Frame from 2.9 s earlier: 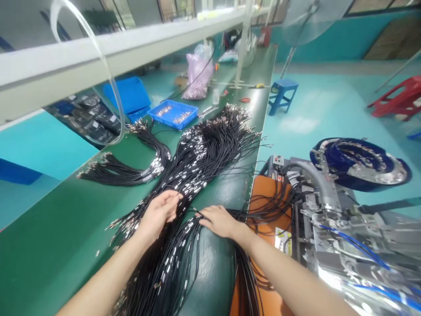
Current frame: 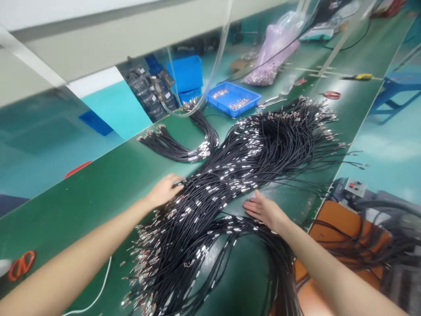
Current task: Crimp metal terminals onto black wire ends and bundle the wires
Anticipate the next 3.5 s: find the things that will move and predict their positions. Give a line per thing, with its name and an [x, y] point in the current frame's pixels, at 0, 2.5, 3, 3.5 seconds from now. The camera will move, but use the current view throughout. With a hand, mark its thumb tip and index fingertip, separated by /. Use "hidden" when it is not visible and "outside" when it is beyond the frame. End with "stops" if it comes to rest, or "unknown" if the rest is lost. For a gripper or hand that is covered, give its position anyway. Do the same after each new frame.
large bundle of black wires: [220, 180] [249, 194] [244, 194] [233, 182]
left hand: [187, 189]/[187, 184] [211, 189]/[204, 177] [206, 169]/[208, 184] [209, 177]/[212, 190]

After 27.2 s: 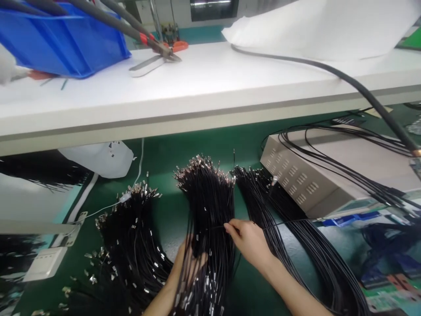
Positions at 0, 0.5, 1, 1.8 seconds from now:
large bundle of black wires: [132, 259] [132, 259] [132, 259] outside
single black wire: [270, 224] [241, 215] hidden hidden
right hand: [228, 222]/[231, 234] [223, 188]/[221, 187] [186, 256]/[180, 244] [140, 261]/[153, 263]

